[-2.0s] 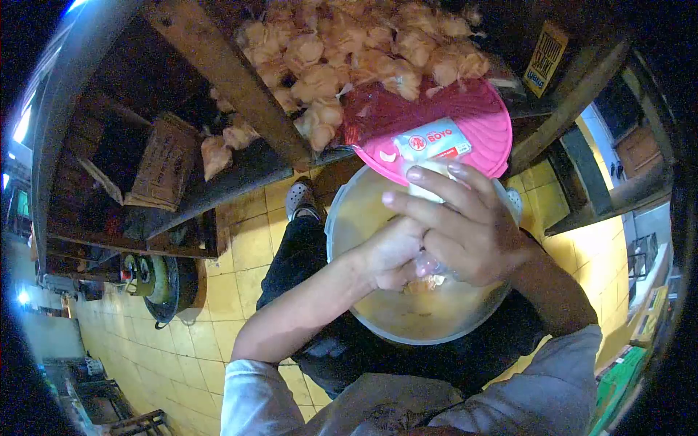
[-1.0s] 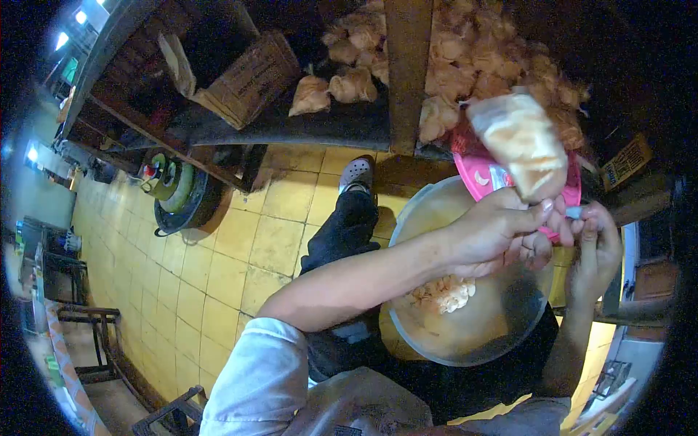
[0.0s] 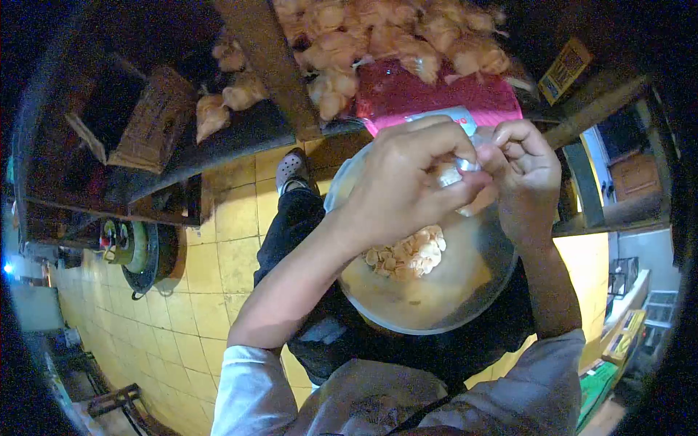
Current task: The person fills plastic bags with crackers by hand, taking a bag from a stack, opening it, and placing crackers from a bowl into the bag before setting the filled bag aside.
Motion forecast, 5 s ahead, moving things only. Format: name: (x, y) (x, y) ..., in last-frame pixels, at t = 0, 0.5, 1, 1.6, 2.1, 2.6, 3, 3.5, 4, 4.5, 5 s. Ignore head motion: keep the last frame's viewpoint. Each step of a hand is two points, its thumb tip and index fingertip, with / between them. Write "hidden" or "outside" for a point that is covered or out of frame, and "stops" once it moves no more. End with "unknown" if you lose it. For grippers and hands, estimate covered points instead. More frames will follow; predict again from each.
clear plastic bag of crackers: (464, 185) (476, 182) (469, 226) (467, 150) (460, 199) (456, 192) (456, 184) (455, 187) (457, 197) (447, 202) (466, 211)
left hand: (473, 180)/(461, 166) (463, 148)/(470, 131) (468, 168)/(476, 154) (468, 173)/(465, 164) (461, 191)/(459, 175) (451, 170)/(450, 143) (451, 166)/(460, 153) (453, 174)/(460, 160) (451, 173)/(455, 159) (444, 164)/(450, 157) (467, 173)/(475, 159)
right hand: (484, 149)/(482, 142) (486, 151)/(479, 129) (475, 171)/(471, 167) (482, 162)/(479, 144) (476, 186)/(472, 169) (469, 172)/(469, 161) (473, 171)/(477, 154) (472, 181)/(480, 171) (470, 185)/(478, 175) (464, 181)/(473, 167) (479, 179)/(483, 177)

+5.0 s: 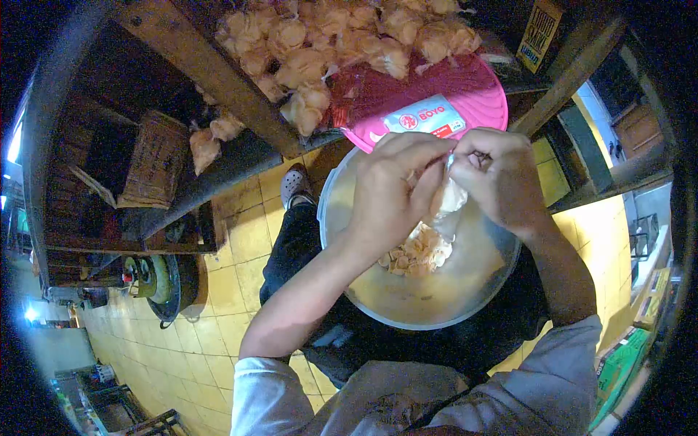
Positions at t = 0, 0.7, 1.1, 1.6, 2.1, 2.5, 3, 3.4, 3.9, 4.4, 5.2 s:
clear plastic bag of crackers: (445, 202) (421, 247) (387, 69) hidden hidden hidden hidden hidden hidden hidden hidden
BOYO pack of plastic bags: (424, 120) (424, 120) (424, 120) (424, 120) (438, 134) (445, 132) (453, 135) (444, 135) (441, 133) (436, 127) (442, 130)
white cracker: hidden hidden hidden hidden (421, 260) (423, 290) (453, 374) hidden hidden hidden hidden
left hand: (438, 162)/(444, 147) (440, 220)/(434, 217) (383, 109)/(393, 84) (400, 131)/(402, 126) (426, 130)/(428, 122) (425, 141)/(427, 132) (435, 145)/(437, 135) (426, 140)/(428, 130) (427, 151)/(432, 132) (428, 154)/(440, 141) (436, 150)/(440, 138)
right hand: (453, 166)/(459, 163) (479, 180)/(473, 186) (452, 239)/(442, 222) (435, 231)/(436, 224) (423, 251)/(423, 249) (435, 273)/(425, 263) (502, 401)/(483, 394) (463, 177)/(453, 148) (460, 141)/(457, 129) (450, 149)/(457, 140) (457, 149)/(459, 145)

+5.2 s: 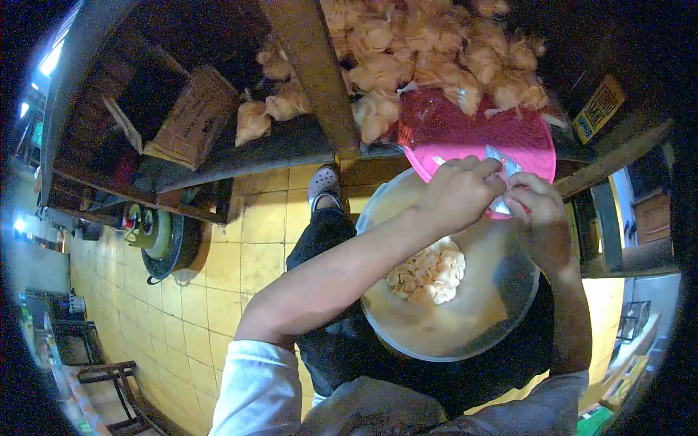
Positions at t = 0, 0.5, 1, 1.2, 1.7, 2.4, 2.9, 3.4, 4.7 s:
BOYO pack of plastic bags: (502, 180) (505, 184) (504, 185) (503, 176) (478, 167) (494, 170) stops
clear plastic bag: hidden hidden hidden (524, 183) (557, 178) (504, 138) (577, 130) (516, 200) (386, 189)
clear plastic bag: hidden hidden hidden hidden hidden (477, 126) (463, 103) hidden (450, 166)
left hand: (489, 197)/(496, 186) (494, 201)/(504, 192) (490, 192)/(502, 181) (486, 173)/(493, 162) (465, 159)/(473, 143) (506, 169)/(499, 157) (447, 131)/(454, 114) (511, 203)/(501, 184) (372, 163)/(376, 151)
right hand: (510, 202)/(512, 199) (507, 208)/(514, 206) (519, 195)/(521, 198) (543, 181)/(543, 186) (617, 164)/(617, 163) (532, 166)/(538, 143) (595, 154)/(606, 138) (510, 186)/(526, 143) (445, 256)/(448, 250)

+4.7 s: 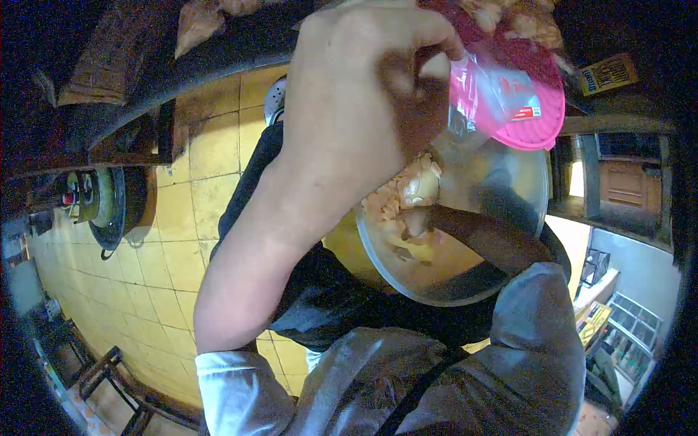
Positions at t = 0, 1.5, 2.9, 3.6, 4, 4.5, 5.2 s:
clear plastic bag: (460, 98) (504, 196) hidden (491, 148) (497, 189) (485, 191) (480, 199)
handful of crackers: (412, 223) (520, 182) hidden hidden hidden hidden hidden
handful of crackers: hidden hidden hidden (541, 175) (519, 164) (507, 160) (485, 185)
left hand: (442, 56)/(450, 40) (505, 177)/(528, 150) (475, 133)/(475, 128) (479, 154)/(491, 116) (505, 202)/(522, 135) (494, 172)/(503, 137) (505, 158)/(504, 153)
right hand: (429, 179)/(432, 172) (530, 167)/(492, 163) (430, 178)/(431, 168) (547, 181)/(525, 148) (510, 180)/(512, 140) (508, 181)/(499, 141) (497, 176)/(490, 167)

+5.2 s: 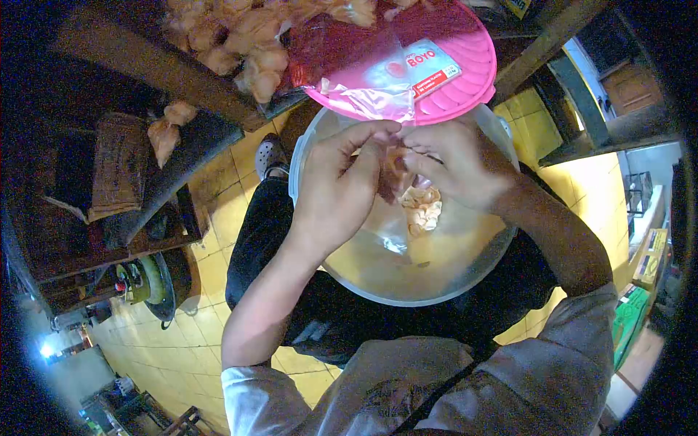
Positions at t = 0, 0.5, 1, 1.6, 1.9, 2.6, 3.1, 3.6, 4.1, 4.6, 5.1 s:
clear plastic bag: (393, 196) (401, 174) (423, 170) (418, 204) (400, 200) (359, 113) (300, 67) (388, 147) (430, 150) (430, 153) (435, 214)
handful of crackers: (393, 180) (399, 191) (426, 189) (408, 230) (398, 222) (362, 117) (300, 67) (368, 109) (434, 162) (437, 171) (436, 220)
left hand: (388, 147)/(396, 141) (373, 145)/(384, 128) (374, 142)/(378, 100) (423, 187)/(431, 190) (413, 176)/(419, 182) (421, 162)/(447, 171) (383, 74)/(421, 97) (411, 152)/(409, 160) (422, 147)/(413, 127) (446, 140)/(438, 110) (419, 145)/(423, 121)
right hand: (408, 164)/(403, 157) (425, 139)/(413, 123) (412, 151)/(412, 132) (428, 101)/(425, 101) (432, 103)/(399, 81) (421, 197)/(380, 174) (499, 57)/(473, 110) (418, 167)/(417, 146) (440, 102)/(459, 93) (461, 103)/(457, 80) (442, 145)/(446, 128)

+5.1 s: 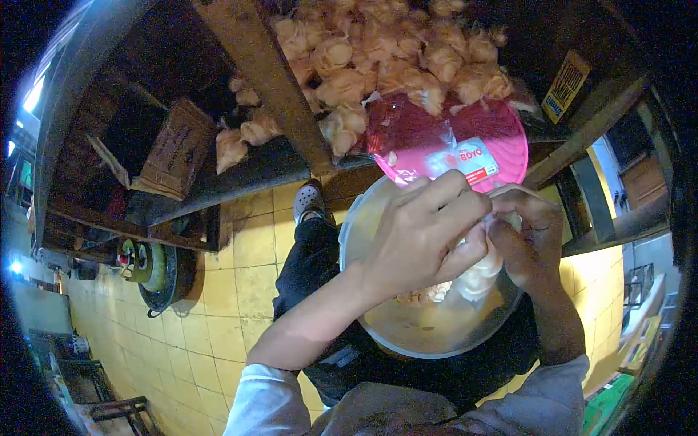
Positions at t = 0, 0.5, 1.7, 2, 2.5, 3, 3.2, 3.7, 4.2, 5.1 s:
clear plastic bag: (478, 267) (470, 235) (451, 219) (471, 227) (490, 234) (470, 25) (470, 25) hidden hidden hidden
clear plastic bag: (428, 158) (428, 158) (428, 158) (428, 158) (428, 158) (428, 158) (437, 174) (439, 175) (454, 183) (379, 212)
handful of crackers: (478, 270) (467, 239) (471, 232) (471, 230) (489, 238) (470, 25) (470, 25) hidden hidden hidden
left hand: (468, 225)/(475, 210) (477, 219)/(471, 208) (462, 208)/(470, 193) (469, 204)/(481, 186) (487, 227)/(487, 214) (415, 125)/(418, 93) (432, 197)/(431, 175) (427, 185)/(422, 177) (453, 229)/(440, 224) (351, 209)/(363, 188)
right hand: (482, 228)/(486, 217) (483, 201)/(487, 189) (477, 204)/(482, 196) (485, 206)/(489, 205) (520, 185)/(509, 195) (527, 168)/(523, 145) (504, 182)/(505, 167) (444, 223)/(457, 219) (461, 195)/(481, 190) (424, 259)/(423, 244)

